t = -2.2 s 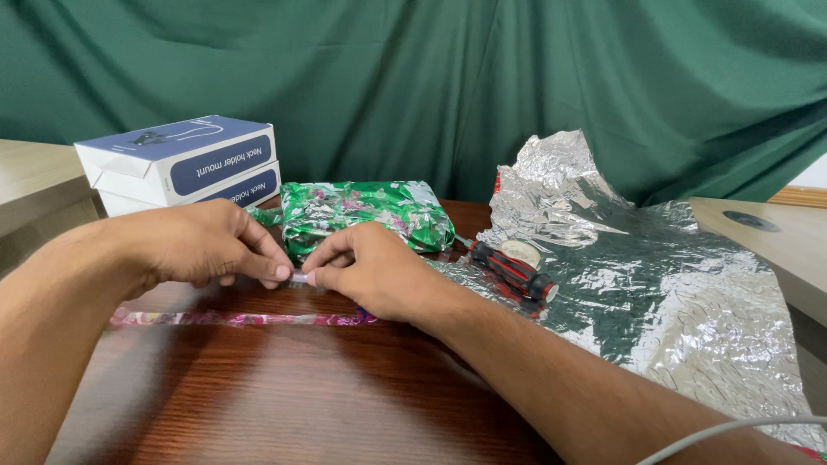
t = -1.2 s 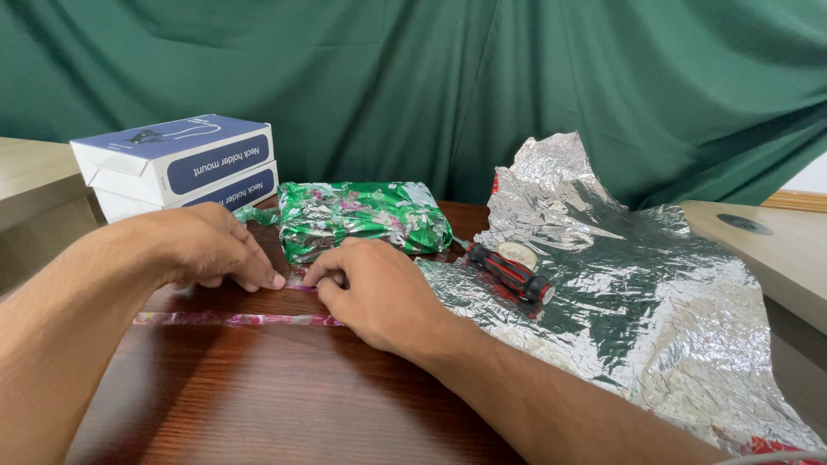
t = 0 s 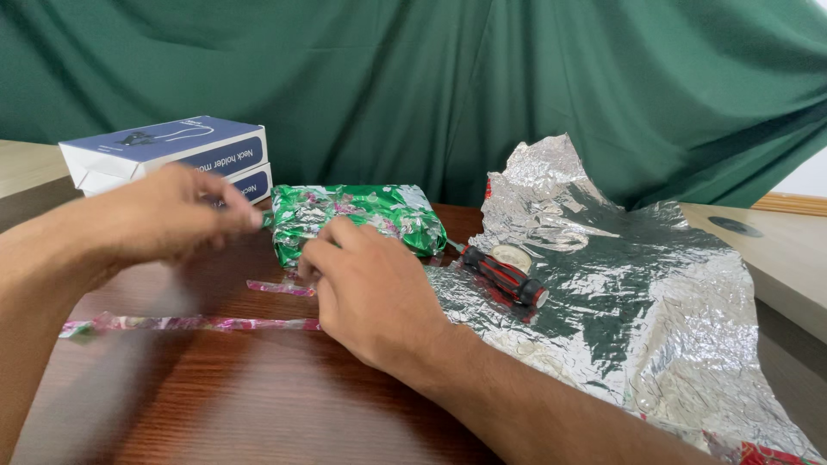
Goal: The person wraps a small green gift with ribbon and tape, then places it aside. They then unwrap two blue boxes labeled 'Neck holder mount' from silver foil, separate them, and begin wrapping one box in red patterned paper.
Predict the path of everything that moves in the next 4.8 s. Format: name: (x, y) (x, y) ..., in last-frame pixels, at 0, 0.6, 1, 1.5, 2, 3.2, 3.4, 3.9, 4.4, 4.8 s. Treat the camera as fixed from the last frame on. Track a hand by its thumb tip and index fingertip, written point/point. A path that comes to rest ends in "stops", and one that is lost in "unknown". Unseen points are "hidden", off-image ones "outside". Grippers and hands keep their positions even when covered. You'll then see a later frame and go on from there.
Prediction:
green foil-wrapped gift: (358, 217) (358, 217) (358, 217) (343, 224) (380, 163) (535, 135) (522, 138) (497, 114) (482, 126) (463, 125)
blue and white neck holder mount box: (168, 152) (168, 152) (168, 152) (188, 162) (193, 166) (247, 149) (257, 153) (322, 154) (382, 190) (368, 195)
blue and white neck holder mount box: (239, 189) (239, 189) (239, 189) (218, 215) (221, 211) (264, 197) (273, 199) (334, 204) (390, 239) (367, 246)
left hand: (254, 227)/(242, 228) (232, 191)/(125, 111) (202, 185)/(78, 124) (215, 213)/(83, 143) (217, 232)/(86, 143) (258, 213)/(137, 134) (262, 216)/(149, 139) (324, 214)/(224, 127) (380, 254)/(294, 156) (355, 172)/(285, 116)
right hand: (325, 276)/(311, 276) (351, 275)/(374, 214) (356, 267)/(374, 192) (386, 275)/(396, 194) (395, 215)/(434, 180) (528, 183)/(592, 153) (516, 188)/(582, 156) (488, 163)/(557, 139) (477, 181)/(543, 151) (467, 179)/(530, 142)

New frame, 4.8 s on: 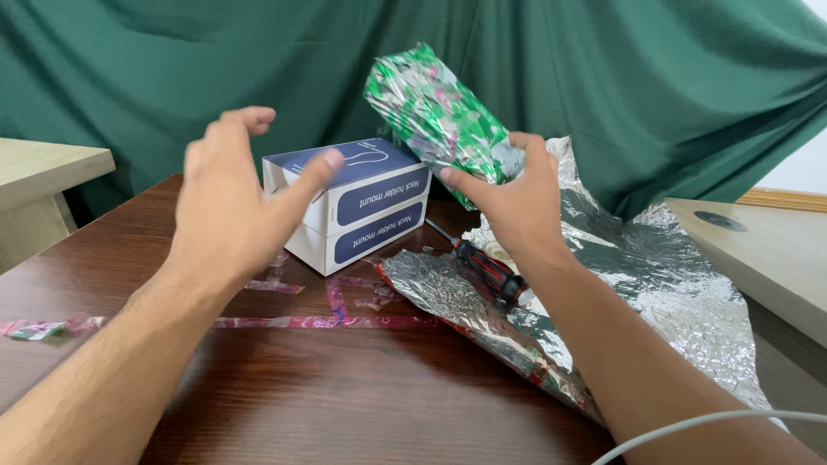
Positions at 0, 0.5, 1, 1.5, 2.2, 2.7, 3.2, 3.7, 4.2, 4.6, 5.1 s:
green foil-wrapped gift: (441, 121) (319, 118) (210, 96) (168, 169) (180, 194) (199, 205) stops
red and black screwdriver: (487, 269) (487, 269) (487, 269) (487, 269) (487, 269) (487, 269) (457, 245) (463, 246) (468, 247) (486, 269) (487, 270)
left hand: (332, 168)/(259, 110) (269, 82)/(214, 94) (139, 94)/(151, 107) (143, 164)/(148, 168) (186, 180)/(165, 194) (191, 171)/(133, 173) (332, 198)/(256, 135) (408, 230)/(377, 155) (486, 321)/(458, 297) (486, 312)/(439, 262) (457, 287)/(405, 259)
right hand: (446, 176)/(507, 140) (361, 195)/(412, 120) (347, 206)/(369, 164) (357, 217)/(367, 181) (361, 218)/(368, 184) (431, 219)/(441, 189) (450, 256)/(447, 235) (452, 261)/(469, 240) (460, 256)/(482, 232) (468, 254)/(488, 234) (465, 264)/(489, 262)

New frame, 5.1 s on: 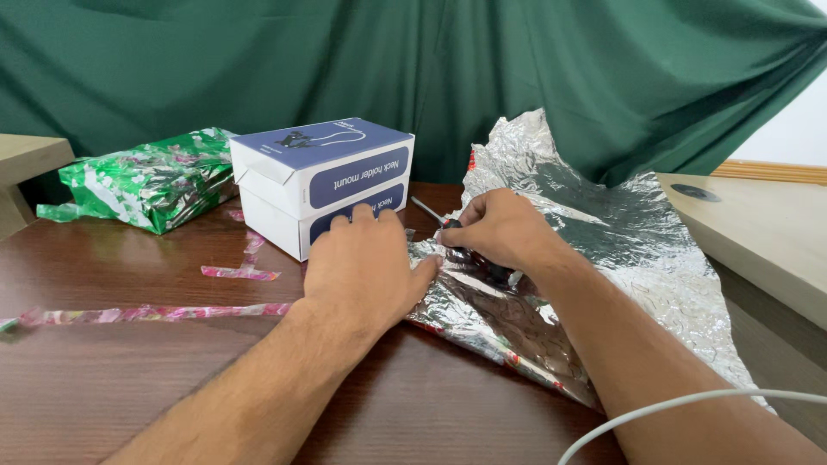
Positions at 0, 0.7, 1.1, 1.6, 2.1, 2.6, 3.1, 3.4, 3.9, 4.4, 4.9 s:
silver and red foil wrapping sheet: (594, 256) (605, 261) (599, 250) (555, 273) (549, 275) (531, 260) (456, 229) (413, 204) (388, 204) (368, 202) (332, 204)
red and black screwdriver: (468, 248) (475, 260) (483, 234) (477, 227) (503, 241) (495, 233) (565, 193) (553, 227) (535, 256) (524, 258) (521, 217)
left hand: (436, 265)/(383, 239) (424, 232)/(415, 202) (419, 211)/(418, 192) (391, 182)/(405, 162) (379, 132)/(426, 149) (478, 229)/(442, 170) (387, 140)/(375, 134) (321, 113)/(269, 66) (325, 164)/(222, 131) (328, 209)/(227, 137) (284, 230)/(259, 156)
right hand: (446, 242)/(469, 240) (445, 240)/(472, 230) (461, 204)/(473, 193) (461, 189)/(437, 197) (443, 207)/(451, 199) (455, 171)/(450, 178) (560, 130)/(553, 123) (541, 198)/(535, 189) (512, 229)/(518, 207) (493, 234)/(480, 207) (502, 207)/(501, 169)

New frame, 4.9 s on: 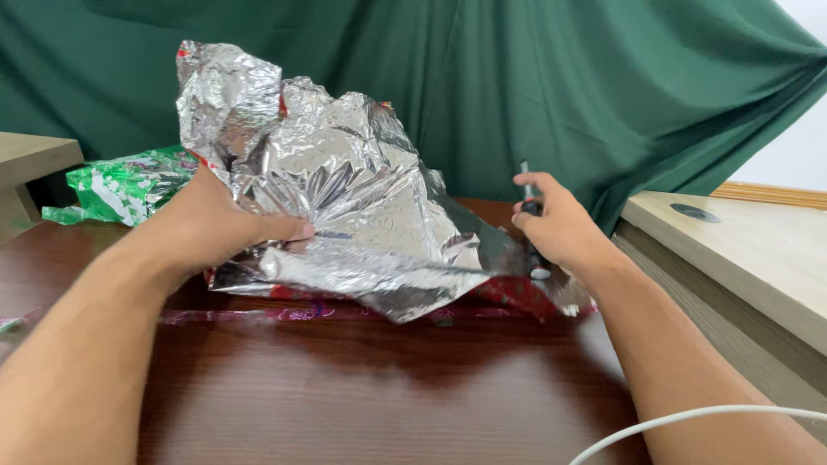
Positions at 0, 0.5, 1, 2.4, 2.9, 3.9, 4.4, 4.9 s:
blue and white neck holder mount box: (342, 173) (342, 173) (342, 173) (342, 173) (342, 173) (342, 173) (342, 173) (329, 156)
silver and red foil wrapping sheet: (355, 213) (351, 228) (347, 229) (359, 239) (346, 248) (340, 262) (342, 283) (324, 271)
red and black screwdriver: (534, 230) (514, 250) (530, 238) stops
small roll of tape: hidden hidden (559, 260) hidden hidden (538, 230) stops
left hand: (304, 236)/(282, 164) (268, 245)/(265, 211) (272, 235)/(257, 181) (253, 164)/(248, 153) (216, 137)/(202, 127) (269, 214)/(206, 253) (235, 258)/(201, 248) (266, 233)/(201, 108)
right hand: (515, 220)/(515, 182) (495, 231)/(497, 213) (515, 204)/(516, 211) (491, 233)/(483, 221) (472, 205)/(489, 181) (453, 246)/(438, 232) (471, 206)/(441, 189) (397, 251)/(419, 149)

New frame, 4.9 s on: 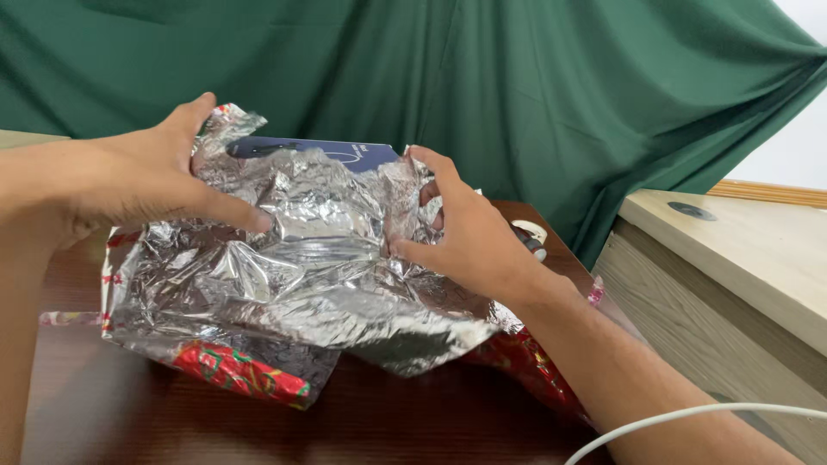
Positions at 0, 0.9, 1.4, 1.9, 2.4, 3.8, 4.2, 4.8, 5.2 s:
blue and white neck holder mount box: (320, 155) (326, 179) (307, 158) (302, 150) (271, 126) (330, 109) (342, 130) (190, 56) (116, 79)
blue and white neck holder mount box: hidden (300, 225) (323, 198) (319, 197) (309, 168) (374, 171) (380, 195) (401, 212) (379, 252)
silver and red foil wrapping sheet: (317, 271) (327, 275) (304, 279) (307, 280) (297, 271) (304, 280) (291, 264) (303, 273) (254, 237)
left hand: (258, 233)/(193, 107) (272, 228)/(265, 147) (268, 219)/(230, 127) (281, 219)/(223, 124) (272, 179)/(190, 92) (298, 174)/(247, 75) (308, 191)/(264, 100) (178, 105)/(88, 68) (131, 137)/(28, 85)
right hand: (389, 251)/(412, 148) (400, 254)/(411, 169) (404, 257)/(414, 177) (409, 226)/(406, 177) (389, 298)/(365, 247) (483, 136)/(423, 159) (458, 155)/(414, 167) (488, 164)/(440, 182) (454, 182)/(424, 216)

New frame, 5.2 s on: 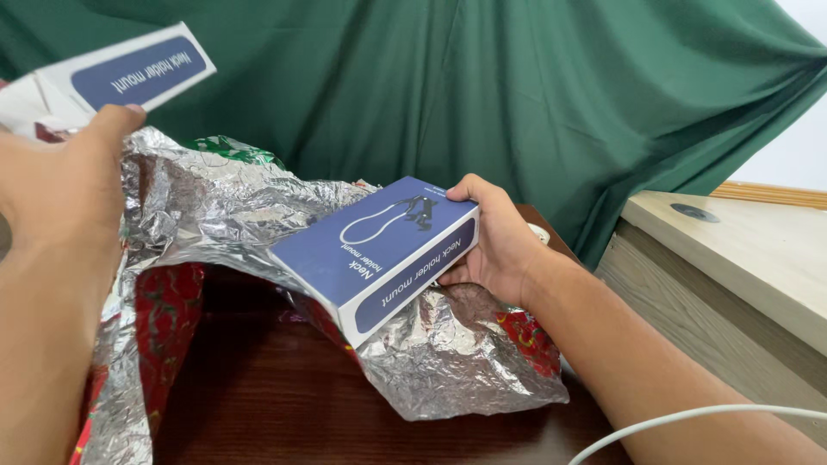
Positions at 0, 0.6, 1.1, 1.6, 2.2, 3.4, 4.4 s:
blue and white neck holder mount box: (114, 80) (171, 128) (196, 134) stops
blue and white neck holder mount box: (377, 256) (390, 251) (398, 237) (404, 217) (414, 212) (413, 193) (362, 245)
silver and red foil wrapping sheet: (252, 239) (269, 256) (290, 265) (282, 275) (290, 308) (318, 285) (280, 304)
left hand: (130, 138)/(27, 85) (188, 163)/(76, 105) (208, 99)/(175, 76) (338, 241)/(288, 148) (242, 336)/(272, 258) (335, 289)/(316, 207) (324, 178)/(282, 170)
right hand: (453, 186)/(423, 219) (454, 188)/(427, 223) (457, 188)/(434, 221) (477, 187)/(441, 206) (487, 184)/(452, 200) (493, 171)/(452, 180) (402, 221)/(399, 236)

